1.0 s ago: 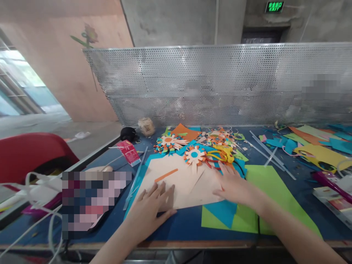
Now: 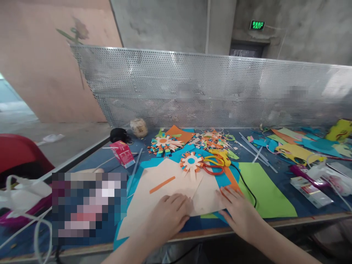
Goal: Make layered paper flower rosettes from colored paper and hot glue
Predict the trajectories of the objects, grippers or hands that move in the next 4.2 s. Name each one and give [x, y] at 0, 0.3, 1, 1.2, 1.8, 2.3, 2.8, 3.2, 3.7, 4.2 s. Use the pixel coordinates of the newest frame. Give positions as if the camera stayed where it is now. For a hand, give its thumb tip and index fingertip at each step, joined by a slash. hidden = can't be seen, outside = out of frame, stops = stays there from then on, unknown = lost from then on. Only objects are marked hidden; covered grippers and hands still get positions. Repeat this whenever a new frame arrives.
yellow hot glue gun: [221, 155] [221, 155] [221, 155] [221, 154] [223, 153] [230, 150] [231, 150] [231, 151] [231, 147] [231, 146]
stack of peach and blue paper sheets: [175, 195] [174, 194] [174, 202] [173, 200] [176, 200] [177, 200] [178, 199] [185, 203] stops
left hand: [185, 215]/[191, 204] [174, 205]/[188, 198] [176, 217]/[192, 206] [176, 215]/[191, 203] [182, 215]/[195, 203] [183, 217]/[195, 203] [190, 211]/[197, 199] [188, 219]/[189, 200] [210, 147]/[208, 141] [220, 139]/[219, 138]
right hand: [221, 209]/[215, 192] [221, 209]/[219, 184] [231, 191]/[225, 182] [227, 163]/[227, 157] [229, 160]/[227, 158] [232, 153]/[236, 149] [235, 154]/[239, 149] [235, 157]/[238, 155] [238, 150]/[236, 152] [238, 150]/[236, 153]

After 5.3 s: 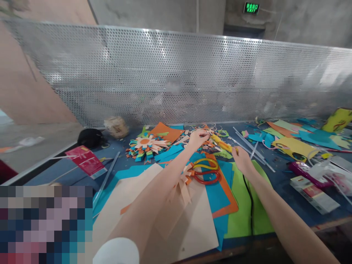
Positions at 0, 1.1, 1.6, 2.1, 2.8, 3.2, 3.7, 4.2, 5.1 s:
yellow hot glue gun: [223, 144] [221, 145] [225, 145] [224, 143] [223, 145] [222, 146] [222, 146] [224, 145] [223, 152]
left hand: [209, 136]/[211, 136] [209, 140]/[210, 140] [199, 130]/[199, 130] unknown
right hand: [233, 148]/[230, 152] [232, 148]/[230, 153] [235, 147]/[234, 155] [236, 146]/[234, 153] [234, 148]/[230, 152] [233, 149]/[230, 154] [234, 148]/[230, 153] [234, 147]/[231, 153] [228, 160]/[233, 155]

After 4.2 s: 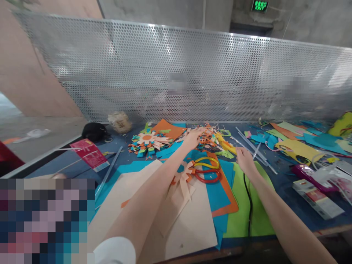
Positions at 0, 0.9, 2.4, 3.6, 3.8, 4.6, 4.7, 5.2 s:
yellow hot glue gun: [226, 144] [225, 152] [228, 155] stops
paper rosette with blue center: [183, 170] [183, 170] [181, 165] [179, 161] [178, 160] [180, 158] [180, 157] [191, 149]
orange paper strip: [125, 204] [125, 204] [152, 160] [151, 152] [147, 150] [155, 155] [155, 154] [149, 168]
left hand: [200, 138]/[206, 131] [157, 183]/[156, 173] [157, 150]/[156, 149] [151, 149]/[149, 148] [152, 150]/[149, 149] [163, 156]/[163, 155] [163, 156]/[164, 156] [157, 162]/[160, 165]
right hand: [236, 147]/[233, 153] [230, 160]/[235, 155] [190, 166]/[192, 162] [185, 162]/[194, 154] [184, 162]/[194, 153] [187, 158]/[196, 154] [187, 158]/[196, 153] [198, 150]/[206, 146]

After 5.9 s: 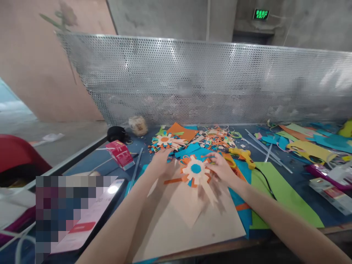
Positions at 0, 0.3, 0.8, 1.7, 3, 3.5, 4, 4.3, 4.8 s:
paper rosette with blue center: [196, 169] [192, 174] [192, 175] [200, 175] [208, 171] [211, 174] stops
red and yellow handled scissors: [229, 163] [229, 163] [220, 168] [231, 156] [290, 142] [298, 179] [312, 242] [317, 262] outside
stack of peach and blue paper sheets: [181, 213] [181, 213] [181, 213] [181, 213] [181, 213] [181, 213] [176, 211] [176, 213] [176, 219]
left hand: [173, 156]/[174, 149] [184, 154]/[188, 144] unknown
right hand: [206, 162]/[208, 156] [203, 169]/[199, 161] [217, 160]/[216, 155] [237, 159]/[235, 157] [288, 147]/[292, 138] unknown

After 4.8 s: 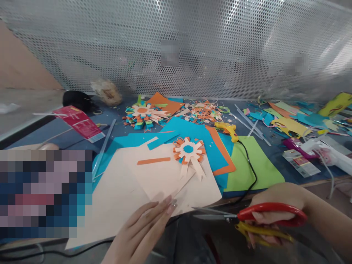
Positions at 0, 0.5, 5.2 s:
red and yellow handled scissors: [252, 221] hidden [233, 217]
stack of peach and blue paper sheets: [149, 189] [144, 189] [150, 181]
left hand: [157, 228]/[174, 212] [153, 231]/[172, 213] [180, 185]/[180, 169]

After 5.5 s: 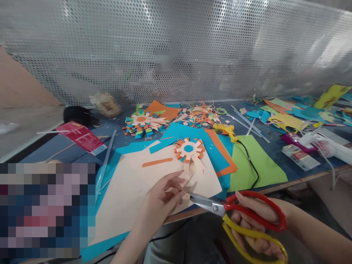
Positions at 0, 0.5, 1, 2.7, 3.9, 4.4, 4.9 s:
red and yellow handled scissors: [239, 217] [241, 217] [261, 198] [204, 143] [205, 144] [207, 138] [214, 129]
small peach paper cutout: [186, 194] [185, 192] [166, 188] hidden hidden hidden hidden
left hand: [183, 190]/[181, 175] [180, 186]/[181, 175] [171, 180]/[169, 177] unknown
right hand: [230, 188]/[238, 227] [225, 191]/[243, 234] [271, 174]/[250, 206] [200, 143]/[209, 145] [201, 144]/[208, 144] [202, 138]/[208, 140] [207, 129]/[210, 129]

